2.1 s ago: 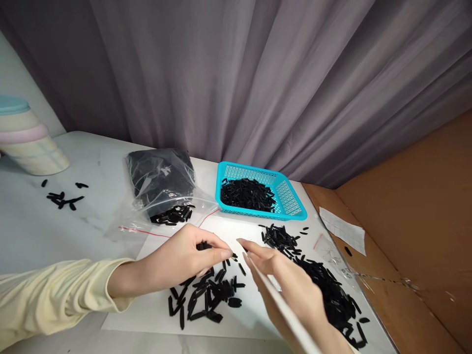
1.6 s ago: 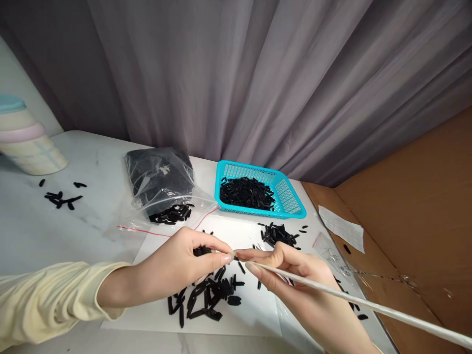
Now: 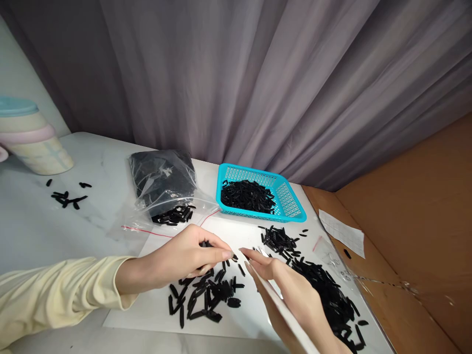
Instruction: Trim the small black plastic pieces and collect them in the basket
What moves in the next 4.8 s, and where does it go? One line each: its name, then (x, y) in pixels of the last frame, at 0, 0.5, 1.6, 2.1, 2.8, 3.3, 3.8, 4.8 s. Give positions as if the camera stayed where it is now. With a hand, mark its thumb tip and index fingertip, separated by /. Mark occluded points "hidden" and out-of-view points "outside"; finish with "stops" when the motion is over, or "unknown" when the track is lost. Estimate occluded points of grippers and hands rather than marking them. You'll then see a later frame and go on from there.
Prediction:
white craft knife: (284, 311) (352, 328) (245, 309) stops
handful of black plastic pieces: (206, 244) (207, 253) (292, 258) (231, 250) (215, 240) (213, 249) (212, 250) (205, 245)
small black plastic piece: (235, 258) (241, 267) hidden hidden hidden hidden hidden hidden
left hand: (233, 253)/(235, 264) (239, 264)/(238, 268) (322, 262)/(306, 270) (264, 230)/(248, 253) (254, 222)/(234, 244) (256, 235)/(249, 251) (255, 237)/(244, 251) (252, 229)/(234, 240)
right hand: (255, 270)/(252, 285) (257, 278)/(268, 300) (253, 293)/(242, 275) (245, 252)/(243, 255) (264, 227)/(262, 241) (267, 231)/(263, 241) (260, 232)/(248, 230) (264, 236)/(250, 230)

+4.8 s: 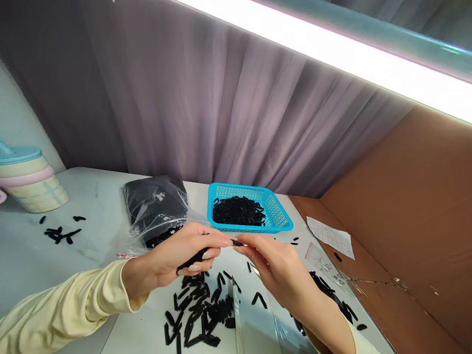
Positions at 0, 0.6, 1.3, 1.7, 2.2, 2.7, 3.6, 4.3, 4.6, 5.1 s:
handful of black plastic pieces: (194, 259) (191, 259) (198, 262) (200, 264) (200, 264) (203, 255) (205, 240) (215, 257) (216, 259) (216, 262)
small black plastic piece: (237, 243) (237, 246) (237, 246) (238, 246) (239, 247) (237, 248) (248, 226) hidden hidden hidden
left hand: (233, 239)/(219, 251) (233, 242)/(205, 253) (231, 243)/(237, 253) (233, 247)/(240, 253) (234, 244)/(241, 248) (231, 251)/(242, 245) (232, 241)/(236, 231) (233, 266)/(241, 239) (241, 273)/(235, 269) (243, 284)/(235, 281)
right hand: (244, 244)/(234, 242) (252, 250)/(238, 254) (244, 252)/(233, 254) (249, 248)/(235, 247) (246, 250)/(234, 248) (243, 244)/(234, 257) (252, 224)/(246, 223) (221, 260)/(216, 260) (223, 256)/(228, 266) (225, 264)/(222, 269)

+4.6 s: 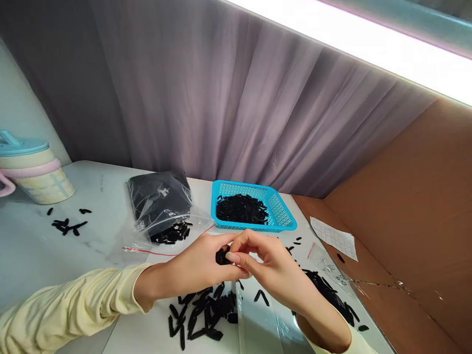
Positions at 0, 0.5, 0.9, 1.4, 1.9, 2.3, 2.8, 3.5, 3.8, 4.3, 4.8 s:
handful of black plastic pieces: (223, 256) (223, 259) (221, 259) (209, 263) (216, 243) (215, 243) (211, 241) (211, 240) (211, 240) (210, 238) (210, 243)
small black plastic piece: hidden hidden (239, 251) (246, 243) (248, 240) (247, 238) (246, 239) (246, 236) (245, 239) (243, 241) (246, 245)
left hand: (247, 271)/(241, 266) (250, 281)/(241, 278) (245, 236)/(231, 261) (245, 238)/(244, 259) (246, 245)/(245, 246) (242, 243)/(243, 244) (241, 242)/(241, 242) (239, 236)/(240, 242) (238, 238)/(235, 252) (239, 235)/(228, 253) (237, 243)/(243, 248)
right hand: (229, 252)/(234, 263) (231, 260)/(228, 266) (242, 245)/(246, 246) (252, 234)/(252, 235) (252, 227)/(251, 229) (250, 227)/(251, 228) (252, 232)/(247, 229) (251, 228)/(247, 232) (239, 246)/(239, 240) (245, 249)/(231, 244) (244, 251)/(242, 262)

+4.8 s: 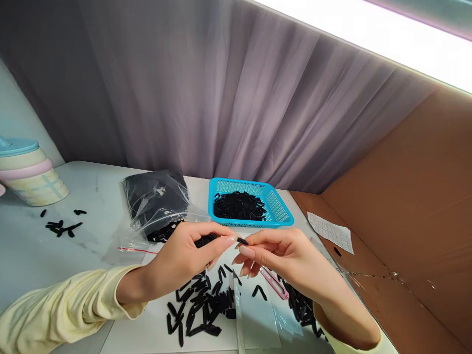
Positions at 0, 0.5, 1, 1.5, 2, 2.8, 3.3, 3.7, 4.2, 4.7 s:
white craft knife: (239, 317) (239, 317) (239, 317) (239, 317) (239, 317) (239, 317) (241, 319) (275, 263) (312, 275) (267, 300)
handful of black plastic pieces: (206, 240) (205, 244) (204, 247) (203, 247) (203, 247) (204, 249) (192, 267) (189, 272) (185, 272) (190, 269)
small black plastic piece: (242, 241) (243, 239) (241, 236) (238, 236) (237, 238) (237, 241) (226, 256) (224, 261) (224, 261) (219, 256)
left hand: (232, 239)/(238, 245) (232, 242)/(247, 241) (230, 240)/(245, 233) (230, 243)/(245, 233) (230, 244)/(244, 232) (228, 245)/(241, 241) (221, 255)/(226, 259) (218, 260)/(223, 265) (218, 258)/(224, 264) (216, 254)/(219, 262)
right hand: (239, 247)/(238, 258) (245, 247)/(241, 259) (248, 232)/(236, 248) (246, 232)/(238, 243) (245, 239)/(242, 241) (245, 237)/(242, 250) (245, 299)/(232, 288) (252, 268)/(250, 279) (248, 271)/(251, 279) (234, 273)/(226, 270)

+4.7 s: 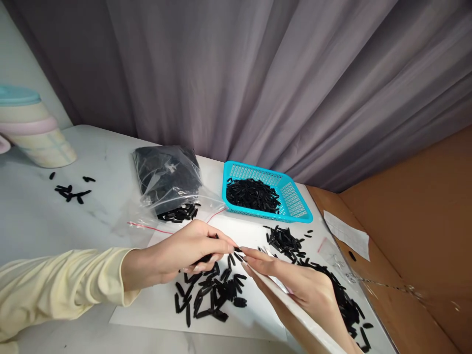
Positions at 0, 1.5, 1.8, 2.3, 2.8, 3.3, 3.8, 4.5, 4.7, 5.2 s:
white craft knife: (299, 314) (252, 319) (244, 316) (279, 299) (275, 310) (270, 323) stops
handful of black plastic pieces: (204, 259) (194, 251) (196, 251) (197, 251) (239, 197) (248, 187) (250, 254) (239, 252) (238, 257) (232, 253)
small black plastic piece: hidden hidden hidden hidden hidden hidden hidden (292, 277) (284, 268) (278, 261)
left hand: (235, 247)/(236, 255) (235, 241)/(212, 245) (231, 240)/(212, 243) (236, 242)/(212, 246) (249, 203)/(251, 207) (259, 193)/(246, 198) (294, 258)/(292, 259) (286, 286)/(286, 243) (281, 281)/(273, 279) (272, 269)/(264, 271)
right hand: (255, 271)/(246, 267) (250, 276)/(230, 265) (248, 281)/(228, 260) (256, 248)/(246, 236) (276, 255)/(266, 266) (288, 233)/(277, 230) (284, 260)/(268, 244) (288, 280)/(295, 287) (298, 259)/(295, 271) (291, 251)/(289, 258)

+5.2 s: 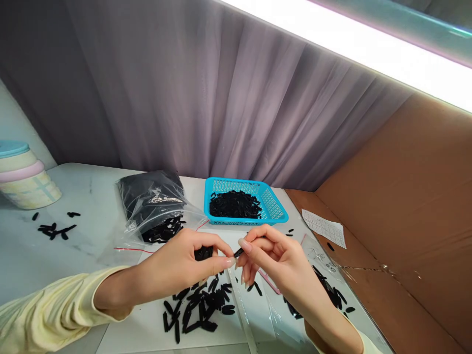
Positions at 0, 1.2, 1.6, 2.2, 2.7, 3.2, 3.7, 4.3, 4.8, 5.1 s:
handful of black plastic pieces: (204, 254) (200, 254) (188, 262) (200, 247) (200, 246) (200, 250) (201, 247) (199, 245) (197, 252) (196, 258)
left hand: (233, 260)/(232, 265) (230, 248)/(229, 263) (229, 249)/(228, 267) (230, 247)/(228, 262) (227, 249)/(232, 248) (226, 251)/(232, 250) (229, 246)/(232, 243) (226, 220)/(225, 210) (227, 224)/(231, 221) (223, 226)/(232, 223)
right hand: (242, 241)/(246, 249) (242, 256)/(230, 238) (234, 258)/(230, 263) (234, 256)/(236, 260) (238, 247)/(235, 248) (239, 251)/(235, 245) (238, 246)/(238, 239) (218, 238)/(209, 239) (228, 241)/(221, 247) (226, 240)/(222, 250)

